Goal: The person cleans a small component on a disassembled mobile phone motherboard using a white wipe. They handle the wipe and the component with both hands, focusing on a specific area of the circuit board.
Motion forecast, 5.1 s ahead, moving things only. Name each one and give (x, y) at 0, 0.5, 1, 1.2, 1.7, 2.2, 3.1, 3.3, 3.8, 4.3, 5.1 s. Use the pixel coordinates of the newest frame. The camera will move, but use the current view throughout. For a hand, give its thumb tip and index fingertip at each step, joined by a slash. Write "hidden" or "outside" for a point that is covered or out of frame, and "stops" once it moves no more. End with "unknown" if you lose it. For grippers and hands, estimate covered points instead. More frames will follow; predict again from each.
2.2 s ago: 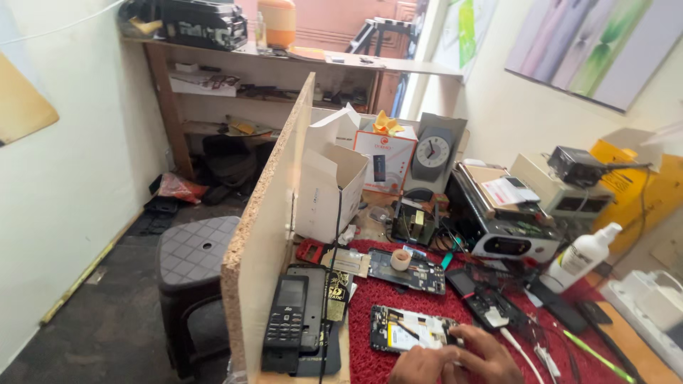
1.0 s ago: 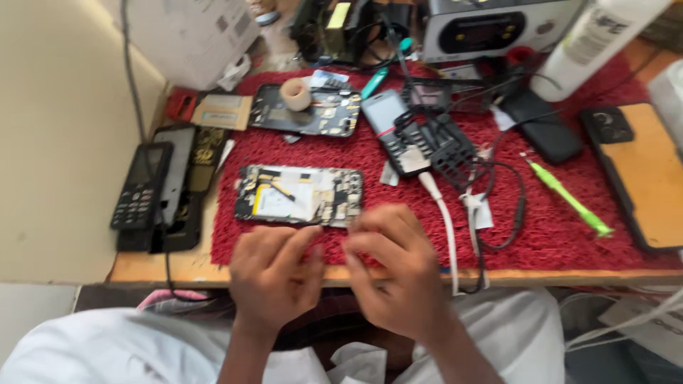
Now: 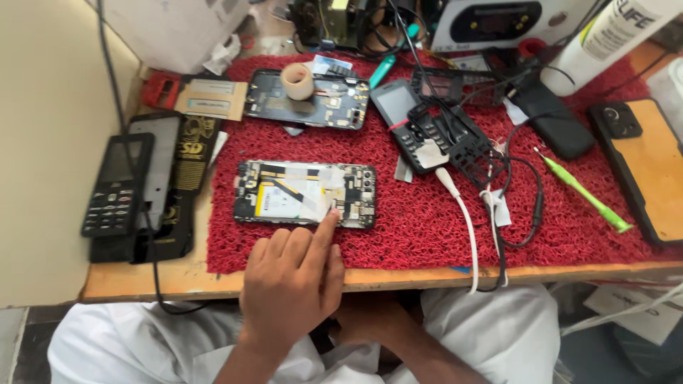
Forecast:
left hand: (334, 249)/(332, 210) (330, 254)/(330, 216) (341, 252)/(341, 215) (347, 250)/(345, 213) (353, 250)/(349, 211) (350, 250)/(346, 209) (345, 256)/(338, 223) (348, 255)/(339, 222) (345, 259)/(337, 230) (346, 258)/(340, 225) (348, 254)/(342, 216)
right hand: (336, 336)/(330, 313) (331, 333)/(321, 314) (335, 328)/(328, 302) (338, 325)/(331, 296) (343, 337)/(343, 313) (375, 208)/(332, 168) (348, 221)/(339, 206) (347, 222)/(338, 207) (349, 229)/(328, 213) (355, 217)/(344, 205) (361, 212)/(350, 202)

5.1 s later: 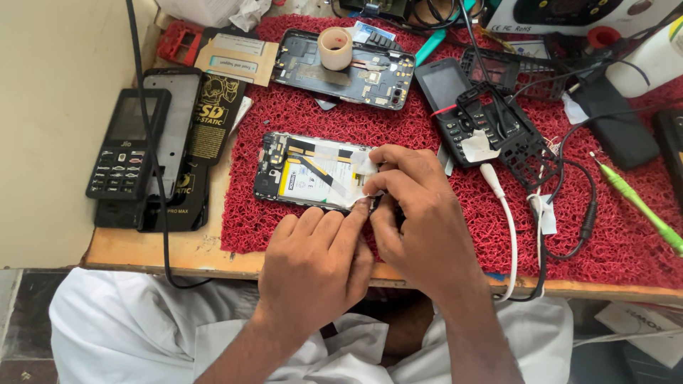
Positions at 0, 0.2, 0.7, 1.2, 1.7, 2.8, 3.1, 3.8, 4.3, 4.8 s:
left hand: (363, 242)/(361, 201) (363, 241)/(362, 202) (360, 239)/(362, 201) (357, 238)/(359, 199) (354, 235)/(359, 195) (347, 231)/(343, 190) (344, 227)/(338, 183) (347, 226)/(341, 190) (348, 227)/(345, 189) (339, 219)/(348, 187)
right hand: (382, 200)/(372, 189) (384, 201)/(372, 189) (381, 199)/(369, 186) (384, 199)/(368, 183) (385, 203)/(378, 201) (373, 208)/(361, 195) (370, 209)/(360, 196) (368, 211)/(359, 196) (368, 211)/(360, 200) (373, 220)/(361, 198)

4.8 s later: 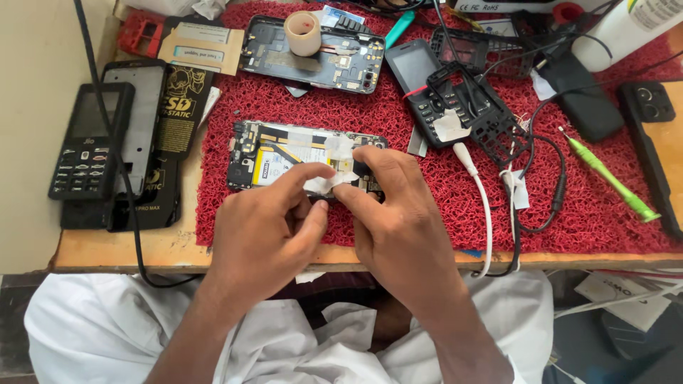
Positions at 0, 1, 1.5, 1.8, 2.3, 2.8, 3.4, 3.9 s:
small white wipe: (331, 182) (325, 171) (323, 167) (329, 175) (327, 185) (326, 187) (325, 185) (327, 181)
left hand: (321, 209)/(328, 177) (348, 170)/(345, 149) (338, 178)/(333, 152) (337, 196)/(333, 174) (337, 205)/(333, 183) (332, 209)/(327, 184) (329, 205)/(323, 182) (330, 203)/(318, 192)
right hand: (354, 208)/(340, 186) (345, 150)/(355, 133) (337, 196)/(331, 164) (335, 234)/(341, 174) (348, 224)/(346, 182) (364, 214)/(348, 188) (353, 225)/(339, 184) (355, 225)/(341, 185)

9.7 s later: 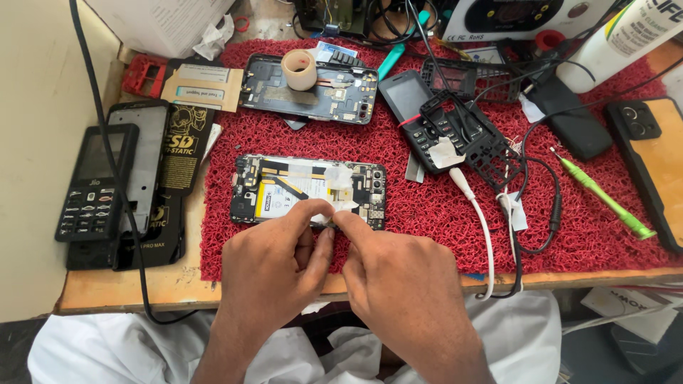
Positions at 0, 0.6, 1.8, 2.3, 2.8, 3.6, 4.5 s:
right hand: (349, 258)/(338, 212) (349, 259)/(338, 214) (352, 261)/(339, 214) (354, 261)/(341, 212) (357, 250)/(341, 209) (361, 237)/(347, 212) (364, 216)/(354, 194)

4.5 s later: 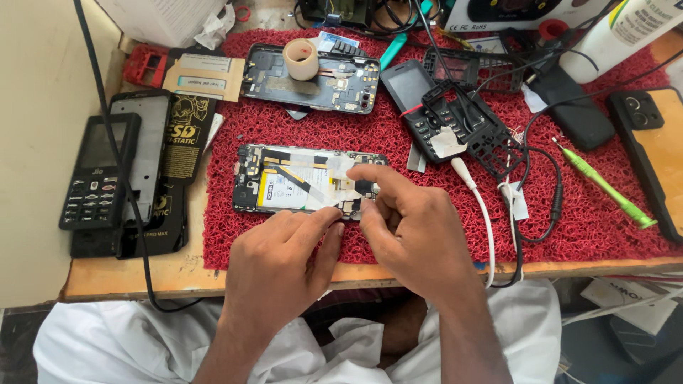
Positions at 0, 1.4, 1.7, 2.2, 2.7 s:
left hand: (336, 229)/(332, 212) (334, 221)/(329, 200) stops
right hand: (366, 207)/(356, 185) (354, 205)/(349, 193) (357, 207)/(350, 195) (352, 215)/(348, 201) (357, 213)/(351, 203)

